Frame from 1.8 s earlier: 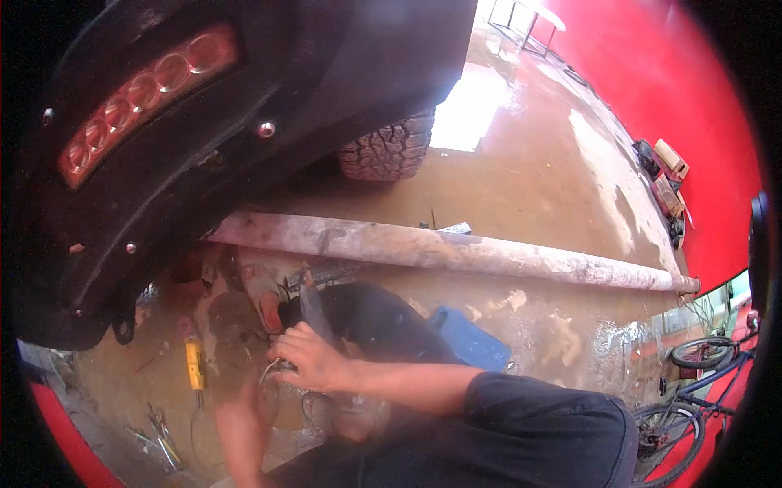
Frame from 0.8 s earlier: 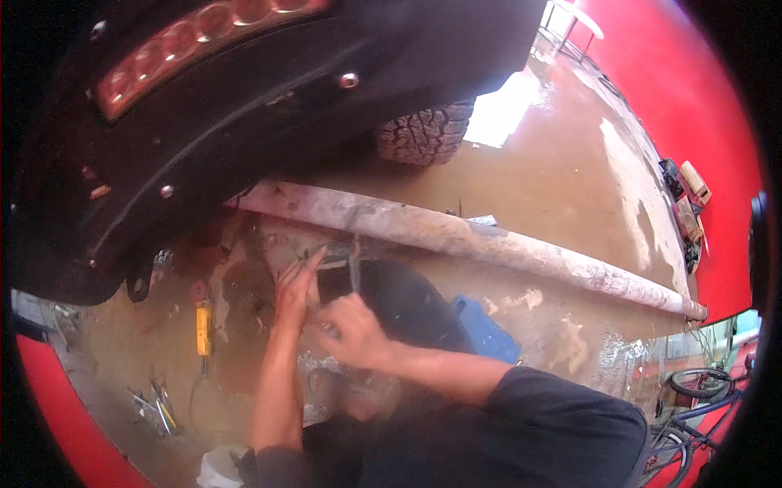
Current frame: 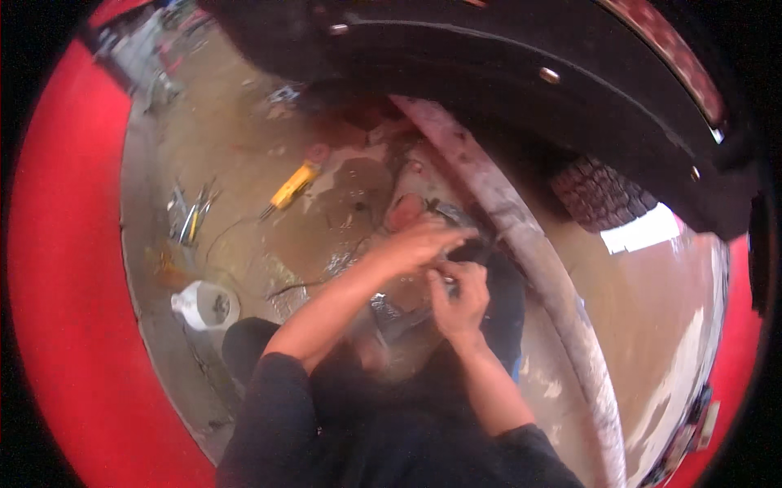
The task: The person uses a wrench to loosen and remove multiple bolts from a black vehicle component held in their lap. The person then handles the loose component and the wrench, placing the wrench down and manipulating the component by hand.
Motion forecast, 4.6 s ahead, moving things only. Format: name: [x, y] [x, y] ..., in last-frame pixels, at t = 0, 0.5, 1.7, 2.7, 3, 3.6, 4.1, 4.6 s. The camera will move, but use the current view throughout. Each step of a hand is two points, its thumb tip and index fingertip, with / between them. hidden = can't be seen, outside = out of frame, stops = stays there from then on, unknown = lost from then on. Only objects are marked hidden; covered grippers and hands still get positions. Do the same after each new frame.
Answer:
silver offset wrench: [446, 266] [457, 258] [447, 250] hidden hidden [408, 248] [441, 240] [434, 243]
black vehicle component with metal bracket: [452, 285] [456, 279] [457, 285] [464, 241] [458, 238] [434, 263] [448, 276] [449, 281]
left hand: [456, 251]/[473, 231] [464, 248]/[474, 223] [443, 238]/[466, 226] [396, 267]/[397, 233] [385, 255]/[384, 230] [392, 248]/[396, 227] [452, 226]/[461, 212] [434, 226]/[441, 211]
right hand: [430, 275]/[441, 269] [440, 271]/[452, 262] [435, 279]/[450, 272] [407, 235]/[416, 226] [400, 230]/[409, 220] [423, 254]/[430, 247] [432, 264]/[443, 261] [431, 266]/[441, 265]

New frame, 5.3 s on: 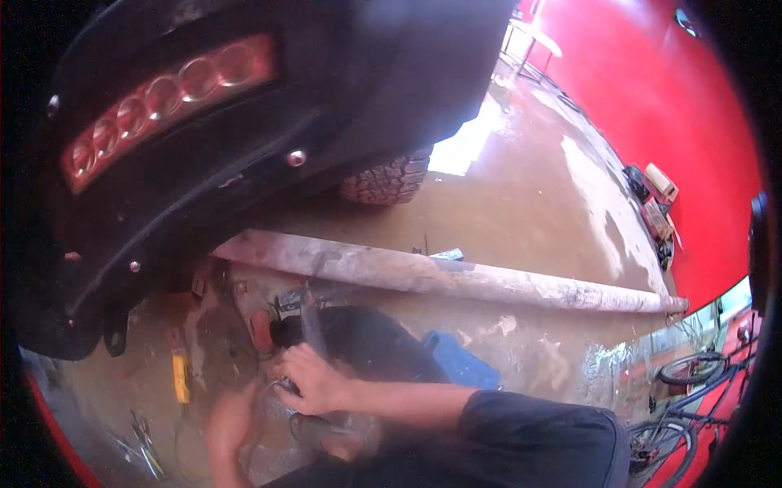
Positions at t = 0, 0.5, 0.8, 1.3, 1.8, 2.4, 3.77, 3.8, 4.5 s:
silver offset wrench: [270, 383] [261, 381] [256, 380] [246, 377] hidden hidden hidden hidden hidden
black vehicle component with metal bracket: [310, 340] [296, 341] [298, 338] [302, 338] [295, 339] [292, 342] [305, 339] stops
left hand: [258, 404]/[258, 385] [237, 405]/[234, 393] [236, 399]/[232, 381] [244, 403]/[239, 378] [227, 401]/[220, 374] [224, 399]/[217, 371] [252, 323]/[253, 321] [253, 323]/[253, 320] [250, 312]/[256, 310]
right hand: [279, 390]/[277, 372] [250, 383]/[241, 362] [252, 382]/[246, 360] [261, 388]/[255, 365] [246, 378]/[233, 354] [242, 374]/[230, 353] [263, 391]/[253, 369] [262, 392]/[252, 369] [257, 387]/[257, 376]

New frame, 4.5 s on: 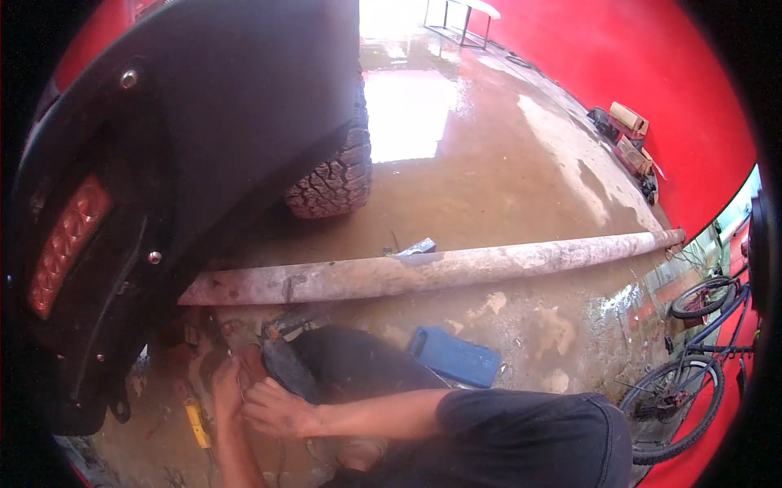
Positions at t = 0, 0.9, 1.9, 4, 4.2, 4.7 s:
silver offset wrench: hidden hidden hidden hidden [246, 421] [277, 365]
black vehicle component with metal bracket: [286, 368] [284, 363] [292, 374] [283, 401] [271, 401] [285, 399]
left hand: [233, 354]/[240, 351] [252, 410]/[253, 414] [280, 351]/[275, 341] [307, 444]/[287, 410] [222, 458]/[211, 430] [301, 307]/[302, 301]
right hand: [255, 424]/[251, 414] [254, 414]/[243, 392] [255, 408]/[246, 387] [269, 395]/[265, 379] [267, 411]/[263, 388] [275, 410]/[271, 386]

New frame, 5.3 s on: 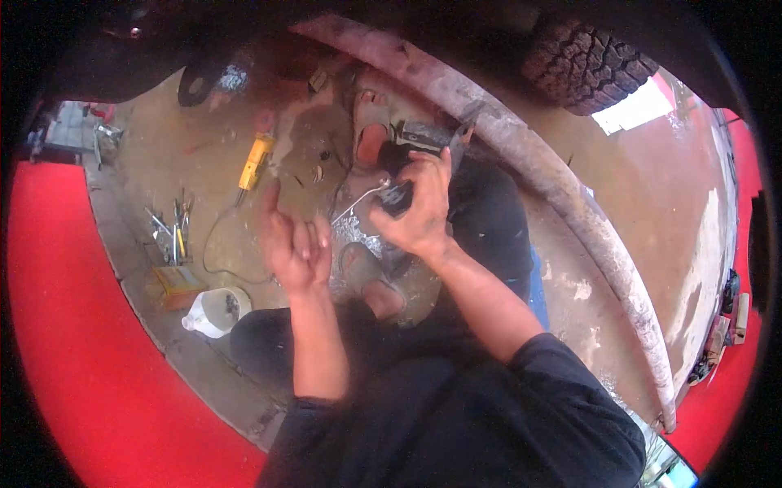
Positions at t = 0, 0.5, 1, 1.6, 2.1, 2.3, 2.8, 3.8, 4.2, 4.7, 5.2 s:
silver offset wrench: [356, 201] [366, 179] [362, 192] [357, 212] [364, 212] [369, 213] [383, 214] [428, 164] [356, 213] [409, 158] [382, 163]
black vehicle component with metal bracket: [397, 198] [404, 202] [404, 207] [404, 214] [407, 207] [408, 205] [406, 205] [429, 212] [394, 197] [414, 204] [413, 205]
left hand: [273, 219]/[284, 182] [314, 115]/[325, 113] [554, 237]/[551, 207] [301, 187]/[291, 169] [558, 238]/[555, 222] [490, 321]/[506, 291] [353, 283]/[361, 226] [497, 128]/[493, 121] [341, 231]/[337, 210] [445, 118]/[449, 109] [429, 219]/[439, 189]
right hand: [377, 205]/[399, 178] [386, 207]/[407, 184] [378, 219]/[405, 173] [384, 216]/[406, 189] [387, 209]/[417, 170] [384, 203]/[411, 182] [383, 211]/[409, 184] [405, 220]/[430, 190] [374, 204]/[400, 180] [395, 207]/[418, 186] [364, 196]/[381, 169]

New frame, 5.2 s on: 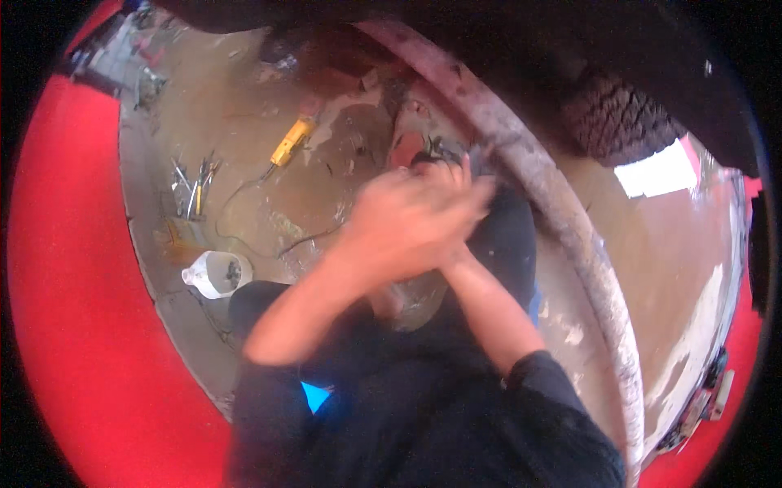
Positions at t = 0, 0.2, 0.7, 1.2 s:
silver offset wrench: [420, 165] [409, 164] [372, 160] [364, 187]
black vehicle component with metal bracket: [441, 210] [440, 210] [419, 188] [425, 194]
left hand: [456, 222]/[471, 196] [507, 150]/[513, 147] [332, 98]/[336, 96] [338, 187]/[341, 176]
right hand: [397, 192]/[419, 170] [414, 203]/[437, 183] [402, 191]/[423, 171] [408, 198]/[424, 175]

